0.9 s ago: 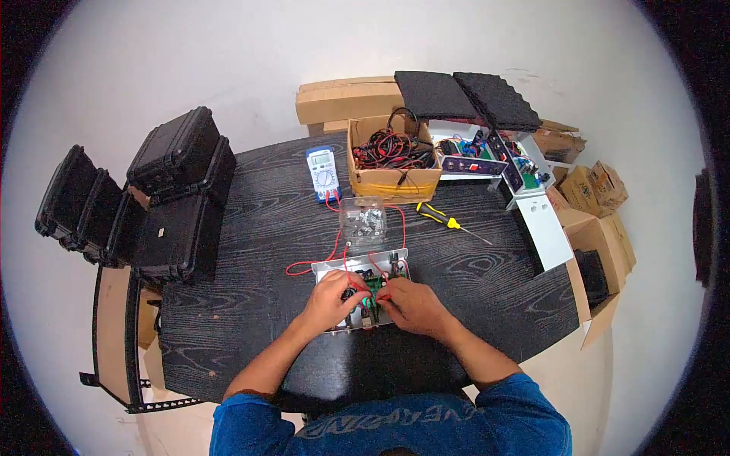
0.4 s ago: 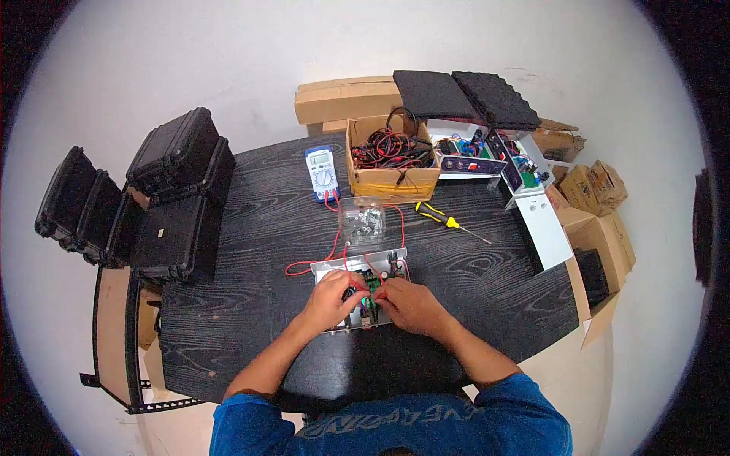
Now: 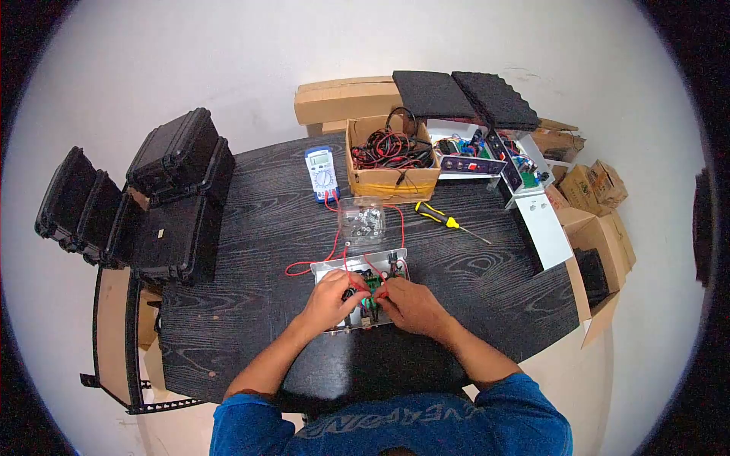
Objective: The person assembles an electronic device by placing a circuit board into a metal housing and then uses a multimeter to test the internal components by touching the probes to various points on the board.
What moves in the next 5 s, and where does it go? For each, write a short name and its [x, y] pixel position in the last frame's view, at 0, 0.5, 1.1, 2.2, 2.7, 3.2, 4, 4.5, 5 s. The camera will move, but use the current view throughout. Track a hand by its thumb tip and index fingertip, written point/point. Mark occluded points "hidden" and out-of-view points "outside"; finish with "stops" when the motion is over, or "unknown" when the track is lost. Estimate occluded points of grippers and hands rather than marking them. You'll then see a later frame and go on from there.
red multimeter test probe: [358, 287] [359, 287] [356, 286] [356, 286] [356, 287] [355, 287] [355, 287] [355, 287] [294, 260]
red multimeter test probe: [381, 294] [382, 294] [380, 296] [380, 296] [381, 296] [380, 296] [381, 296] [381, 296] [438, 252]
left hand: [366, 295]/[361, 287] [366, 295]/[361, 287] [365, 296]/[361, 287] [364, 296]/[360, 289] [365, 296]/[361, 288] [364, 296]/[360, 288] [365, 296]/[360, 289] [362, 295]/[360, 288] [302, 258]/[291, 241]
right hand: [381, 303]/[381, 297] [382, 304]/[380, 298] [381, 304]/[380, 298] [382, 304]/[380, 299] [382, 305]/[380, 299] [382, 305]/[379, 298] [381, 304]/[379, 299] [383, 304]/[380, 297] [444, 241]/[437, 233]

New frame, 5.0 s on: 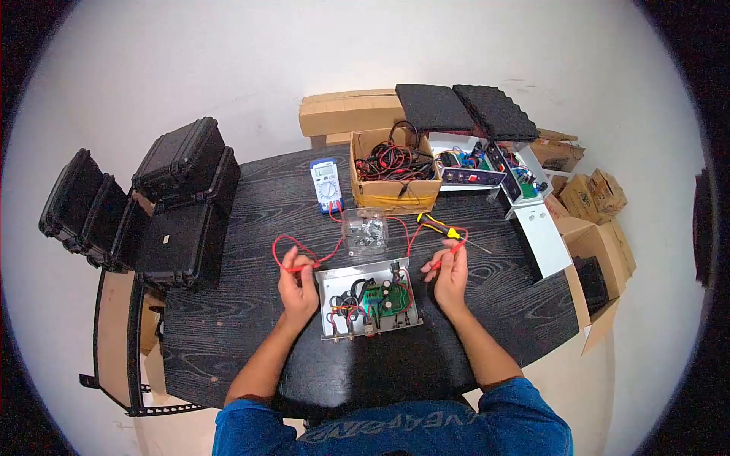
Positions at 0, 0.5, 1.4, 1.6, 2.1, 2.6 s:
red multimeter test probe: [300, 268] [302, 266] [326, 252] [326, 256] [326, 256] [332, 237]
red multimeter test probe: [439, 261] [427, 241] [425, 238] [421, 240] [410, 243] [410, 243]
left hand: [307, 267]/[297, 249] [301, 260]/[301, 250] [314, 271]/[322, 254] [308, 265]/[313, 249] [321, 270]/[321, 267] [315, 242]/[321, 244]
right hand: [445, 250]/[439, 243] [428, 255]/[428, 249] [425, 263]/[423, 245] [421, 266]/[418, 245] [419, 273]/[415, 247] [416, 276]/[408, 251]

